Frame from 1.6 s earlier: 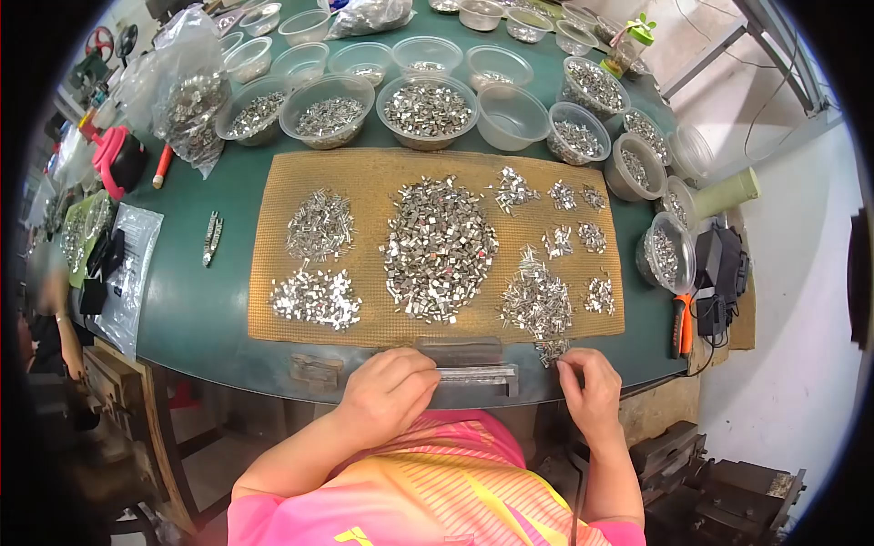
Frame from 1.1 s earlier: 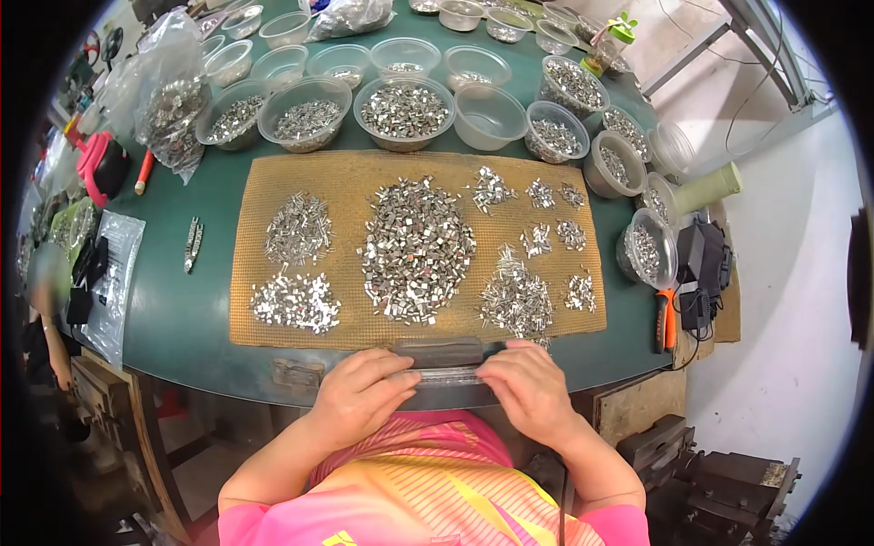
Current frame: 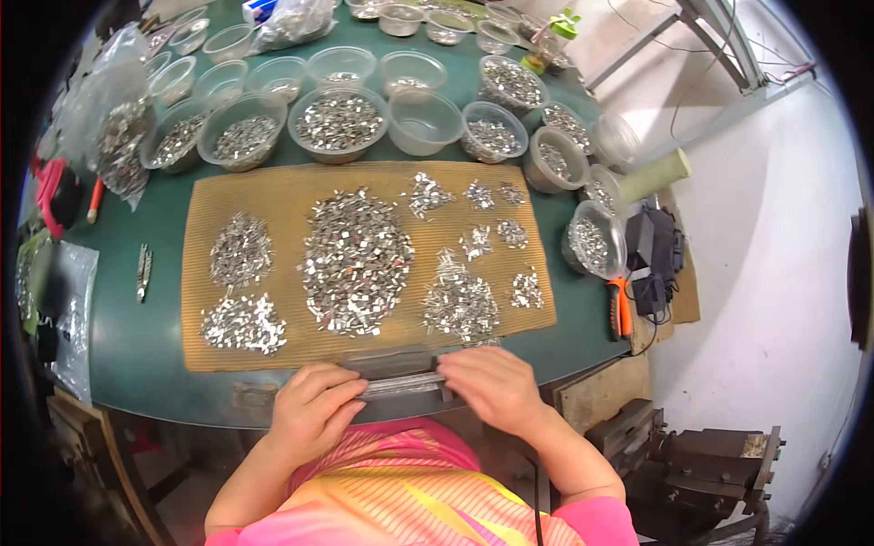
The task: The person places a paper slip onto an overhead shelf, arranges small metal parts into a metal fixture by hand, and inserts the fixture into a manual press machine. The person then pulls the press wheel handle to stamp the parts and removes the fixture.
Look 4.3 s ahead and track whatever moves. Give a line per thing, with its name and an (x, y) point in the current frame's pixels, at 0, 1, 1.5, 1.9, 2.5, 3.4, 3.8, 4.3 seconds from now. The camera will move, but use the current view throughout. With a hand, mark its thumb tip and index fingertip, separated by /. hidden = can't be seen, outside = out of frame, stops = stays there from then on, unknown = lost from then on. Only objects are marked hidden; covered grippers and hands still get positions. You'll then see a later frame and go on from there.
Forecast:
left hand: (361, 404)/(363, 386) (260, 316)/(259, 301) (259, 284)/(259, 277) (258, 285)/(260, 278) (270, 278)/(266, 272) (269, 275)/(265, 269) (264, 273)/(259, 270) (255, 318)/(253, 313)
right hand: (450, 383)/(447, 369) (501, 367)/(504, 361) (495, 363)/(498, 360) (504, 337)/(509, 333) (504, 332)/(509, 327) (420, 389)/(417, 380) (422, 393)/(419, 382) (510, 352)/(512, 342)

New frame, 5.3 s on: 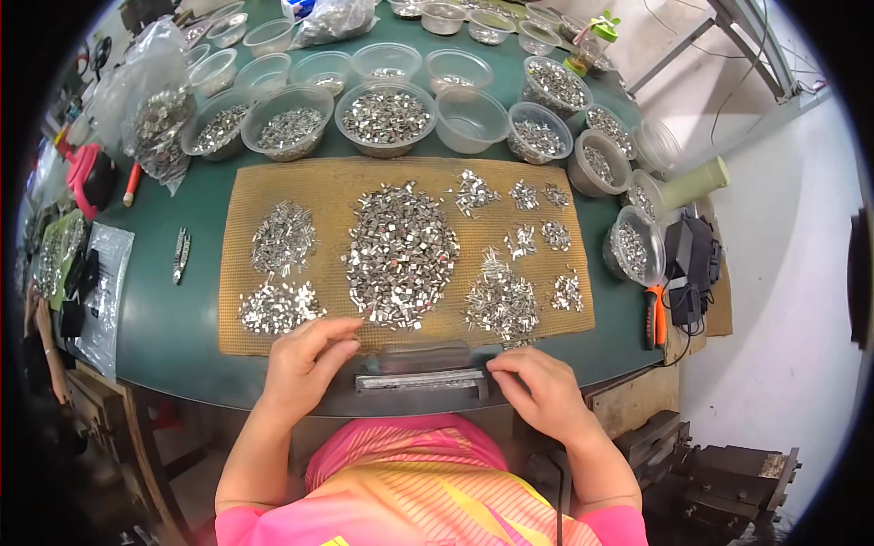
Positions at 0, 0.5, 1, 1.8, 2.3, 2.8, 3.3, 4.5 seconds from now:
left hand: (353, 346)/(354, 327) (357, 357)/(357, 350) (358, 361)/(356, 355) (400, 391)/(400, 385) (407, 390)/(410, 382) (404, 402)/(404, 379) (397, 397)/(398, 378) (303, 275)/(302, 272)
right hand: (496, 374)/(495, 364) (456, 384)/(453, 376) (452, 384)/(451, 377) (458, 389)/(451, 378) (465, 380)/(456, 369) (413, 310)/(401, 296) (350, 284)/(313, 262) (329, 246)/(331, 241)

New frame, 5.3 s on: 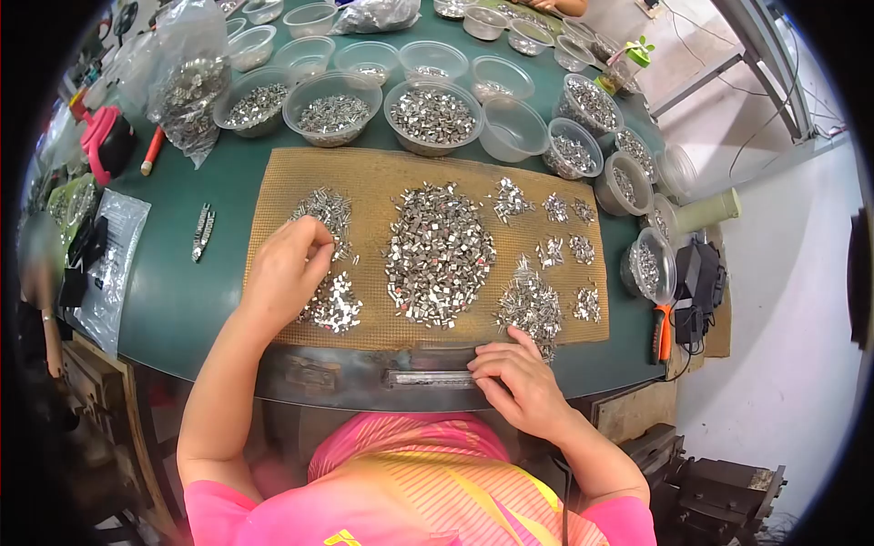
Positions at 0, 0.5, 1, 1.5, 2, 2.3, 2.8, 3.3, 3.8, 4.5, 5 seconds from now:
left hand: (324, 252)/(322, 244) (335, 252)/(332, 244) (356, 264)/(356, 259) (297, 251)/(299, 239) (288, 247)/(293, 232) (286, 248)/(292, 234) (304, 263)/(311, 249) (346, 315)/(353, 306) (412, 356)/(418, 344) (444, 372)/(458, 344) (433, 366)/(439, 356)
right hand: (477, 382)/(478, 375) (475, 382)/(476, 375) (483, 386)/(476, 375) (382, 273)/(369, 263) (358, 261)/(358, 255) (421, 302)/(421, 291) (488, 369)/(482, 360) (488, 372)/(487, 365) (468, 385)/(468, 377) (473, 383)/(465, 364) (480, 379)/(480, 371)

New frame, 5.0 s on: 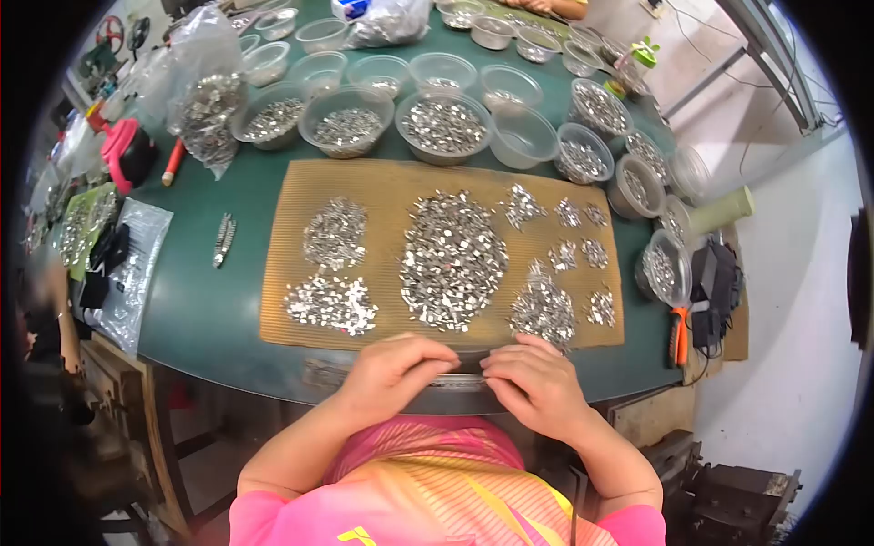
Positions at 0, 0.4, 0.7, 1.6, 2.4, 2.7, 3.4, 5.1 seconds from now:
long slotted metal fixture: (460, 384) (448, 383) (443, 382) hidden (461, 388) (441, 387) (450, 383) (421, 386)
left hand: (444, 367)/(451, 358) (419, 352)/(426, 332) (420, 359)/(422, 349) (453, 396)/(462, 385) (446, 402)/(457, 379) (352, 341)/(355, 325) (361, 259)/(358, 254) (383, 317)/(385, 305)
right hand: (491, 381)/(491, 373) (480, 387)/(481, 381) (479, 394)/(478, 385) (472, 364)/(470, 355) (371, 252)/(373, 245) (389, 255)/(391, 248) (483, 375)/(480, 368) (471, 340)/(471, 329)

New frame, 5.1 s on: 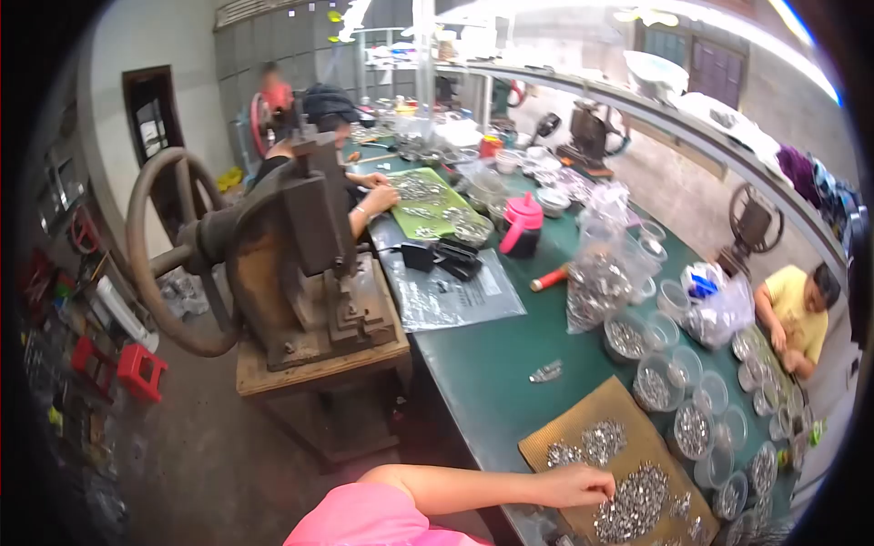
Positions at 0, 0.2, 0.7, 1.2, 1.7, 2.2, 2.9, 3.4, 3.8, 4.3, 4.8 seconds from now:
long slotted metal fixture: (565, 541) (565, 541) outside outside outside outside outside outside outside hidden hidden
left hand: (601, 500)/(604, 496) (598, 492)/(599, 486) (604, 454)/(608, 450) (602, 465)/(608, 462) outside/(588, 545) outside outside/(565, 539) outside/(570, 543) outside unknown
right hand: outside/(603, 544) outside outside outside outside outside outside outside outside unknown

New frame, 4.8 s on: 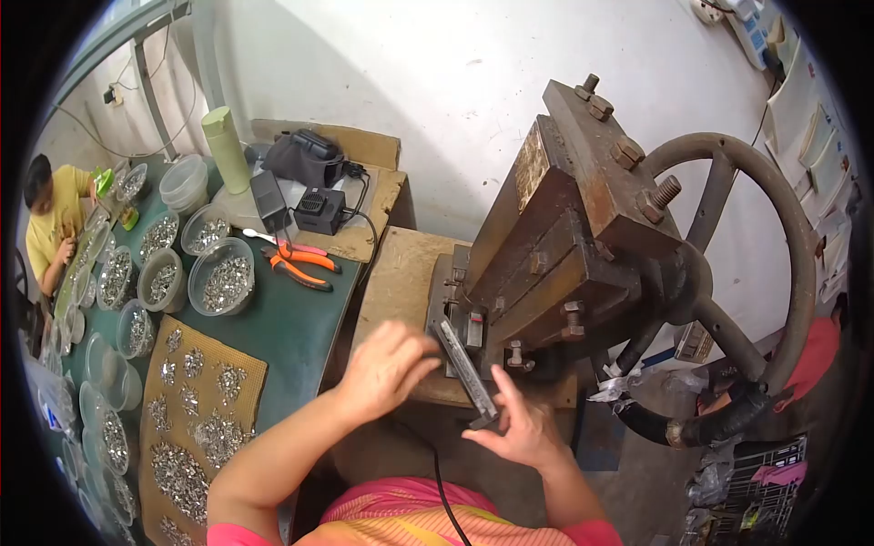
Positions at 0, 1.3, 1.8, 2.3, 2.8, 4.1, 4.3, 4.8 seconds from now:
long slotted metal fixture: (464, 369) (453, 363) (457, 346) (460, 339) stops
left hand: (438, 371)/(437, 350) (450, 425)/(435, 404) (450, 387)/(436, 368) (459, 373)/(455, 350) (464, 372)/(457, 331) (470, 374)/(459, 321) stops
right hand: (464, 435)/(494, 367) (679, 407)/(693, 388) (787, 321)/(776, 313) (795, 302)/(780, 299) (791, 320)/(775, 312) (774, 335)/(779, 314) (790, 308)/(786, 296) (785, 326)/(785, 308)

